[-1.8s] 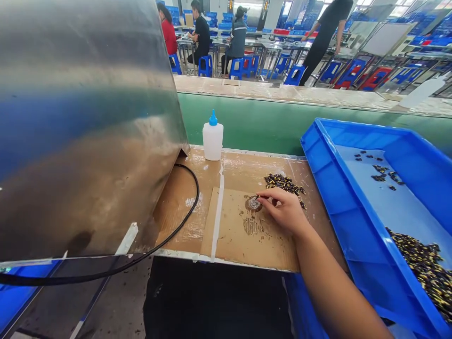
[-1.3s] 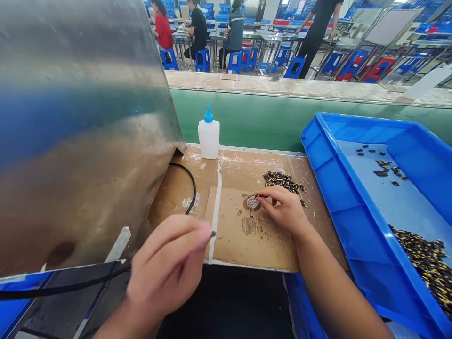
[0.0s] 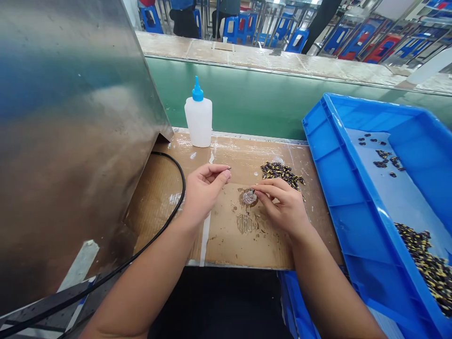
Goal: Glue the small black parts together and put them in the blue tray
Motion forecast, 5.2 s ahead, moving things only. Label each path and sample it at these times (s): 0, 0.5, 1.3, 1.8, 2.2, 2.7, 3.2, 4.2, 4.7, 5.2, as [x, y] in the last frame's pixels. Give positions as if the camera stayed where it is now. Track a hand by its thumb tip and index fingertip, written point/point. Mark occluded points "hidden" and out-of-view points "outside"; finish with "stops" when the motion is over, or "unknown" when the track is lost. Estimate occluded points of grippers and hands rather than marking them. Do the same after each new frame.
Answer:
small black plastic shell: [230, 168] [230, 169] [229, 168] [220, 164] [217, 165] [215, 166] [214, 166] [233, 176] [240, 178] [237, 180]
small black and yellow part: [254, 190] [256, 191] [258, 189] [267, 185] hidden hidden hidden [249, 179] [251, 184] [246, 184]
left hand: [230, 173]/[228, 170] [231, 172]/[228, 170] [231, 170]/[223, 171] [224, 164]/[216, 168] unknown
right hand: [259, 193]/[252, 189] [260, 190]/[258, 190] [262, 189]/[260, 190] [275, 181]/[268, 188] [294, 166]/[280, 169] [318, 185]/[305, 184] [317, 209]/[307, 207] [256, 183]/[246, 180] [260, 186]/[248, 186] [252, 190]/[247, 186]

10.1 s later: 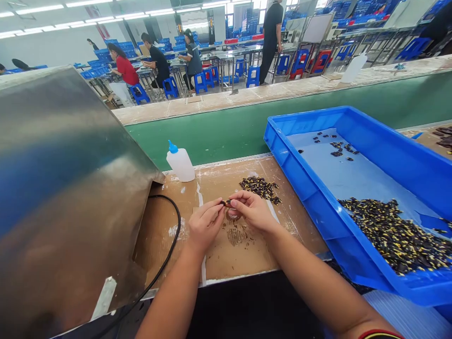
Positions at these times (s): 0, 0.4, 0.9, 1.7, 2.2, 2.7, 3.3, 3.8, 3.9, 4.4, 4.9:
small black plastic shell: [223, 202] [216, 200] [213, 199] [213, 200] [213, 200] [213, 200] [212, 198] [217, 203] [217, 204] [219, 204] [221, 204]
small black and yellow part: [228, 203] [234, 198] [231, 207] [230, 209] [234, 206] [236, 206] [238, 202] [226, 206] stops
left hand: [221, 210]/[224, 206] [217, 206]/[218, 204] [213, 203]/[214, 202] [213, 203]/[214, 204] [213, 204]/[214, 203] [214, 203]/[214, 203] [212, 201]/[210, 199] [216, 206]/[214, 206] [217, 207]/[214, 206] [219, 207]/[217, 206] [222, 207]/[218, 206]
right hand: [231, 203]/[230, 201] [238, 198]/[234, 197] [236, 208]/[229, 208] [235, 208]/[230, 208] [238, 206]/[234, 207] [240, 206]/[235, 206] [243, 202]/[239, 202] [230, 211]/[226, 206] stops

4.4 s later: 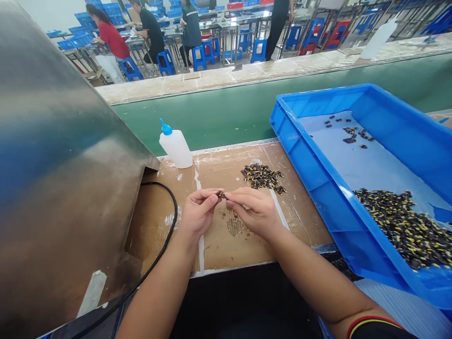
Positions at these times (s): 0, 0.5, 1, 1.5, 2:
left hand: [219, 197]/[216, 196] [222, 198]/[217, 196] [222, 197]/[219, 196] [225, 197]/[225, 192] [221, 198]/[224, 193]
right hand: [230, 202]/[223, 200] [232, 201]/[224, 199] [232, 201]/[224, 199] [236, 195]/[230, 193] [233, 200]/[226, 201]

